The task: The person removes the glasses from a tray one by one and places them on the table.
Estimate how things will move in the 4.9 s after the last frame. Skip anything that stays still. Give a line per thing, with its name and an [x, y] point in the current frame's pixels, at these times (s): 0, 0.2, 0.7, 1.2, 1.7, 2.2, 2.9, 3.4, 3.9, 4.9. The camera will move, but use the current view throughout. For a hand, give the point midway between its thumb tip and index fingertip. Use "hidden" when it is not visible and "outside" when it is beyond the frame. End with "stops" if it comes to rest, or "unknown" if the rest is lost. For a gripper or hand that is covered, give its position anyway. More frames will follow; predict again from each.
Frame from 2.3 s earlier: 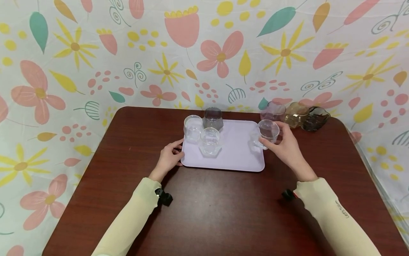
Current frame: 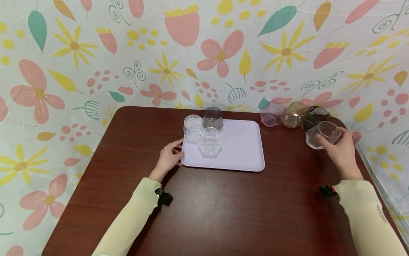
right hand: [336, 132] [336, 131] [336, 130] [338, 133] [338, 139] [326, 141] [288, 144] [262, 146] [235, 145] [218, 138]

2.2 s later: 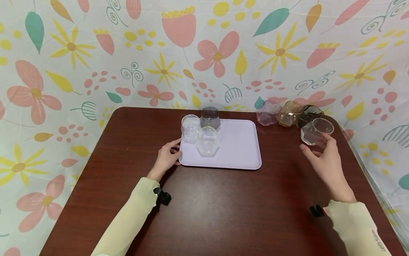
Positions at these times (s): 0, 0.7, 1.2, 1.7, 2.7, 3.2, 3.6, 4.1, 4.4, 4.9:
gold-rimmed clear glass: [208, 142] [208, 142] [208, 142] [208, 142] [208, 141] [209, 143] [215, 146] [232, 147] [243, 147] [264, 140]
right hand: [320, 139] [284, 142] [258, 144] [232, 143] [215, 137] [217, 139] [223, 141] [242, 142] [253, 140] [275, 135]

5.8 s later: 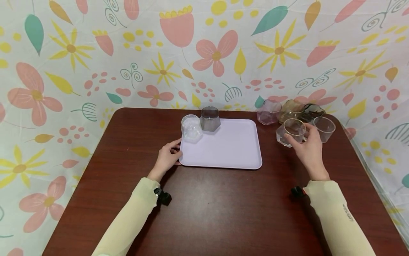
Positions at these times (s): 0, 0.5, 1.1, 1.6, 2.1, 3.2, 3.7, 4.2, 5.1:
smoky gray glass: [210, 119] [210, 119] [210, 119] [210, 119] [210, 119] [210, 119] [210, 119] [210, 120] [229, 130]
right hand: [302, 129] [304, 130] [306, 130] [308, 129] [311, 131] [251, 128] [223, 117] [217, 113] [237, 124]

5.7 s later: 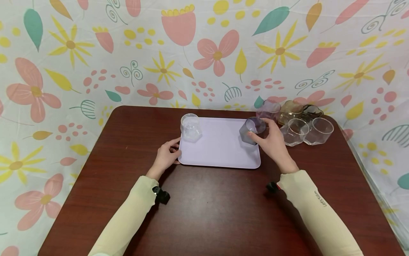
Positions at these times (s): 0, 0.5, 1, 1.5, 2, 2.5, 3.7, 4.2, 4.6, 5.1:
smoky gray glass: [252, 132] [268, 126] stops
clear faceted glass: [190, 127] [190, 127] [190, 127] [190, 127] [190, 127] [190, 127] [194, 130] [206, 137] [220, 143] [243, 147]
right hand: [262, 126] [278, 123] [278, 124] [280, 123] [255, 120] [214, 124] [201, 125] [213, 130] [227, 136] [253, 141]

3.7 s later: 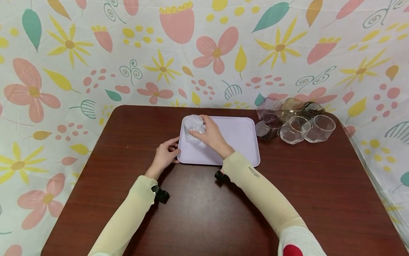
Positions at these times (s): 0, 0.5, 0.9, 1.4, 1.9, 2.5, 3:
clear faceted glass: [194, 129] [206, 136] [220, 141] [243, 145] [272, 145] [276, 148] [276, 148]
right hand: [201, 124] [213, 129] [228, 135] [253, 140] [282, 142] [286, 145] [287, 146]

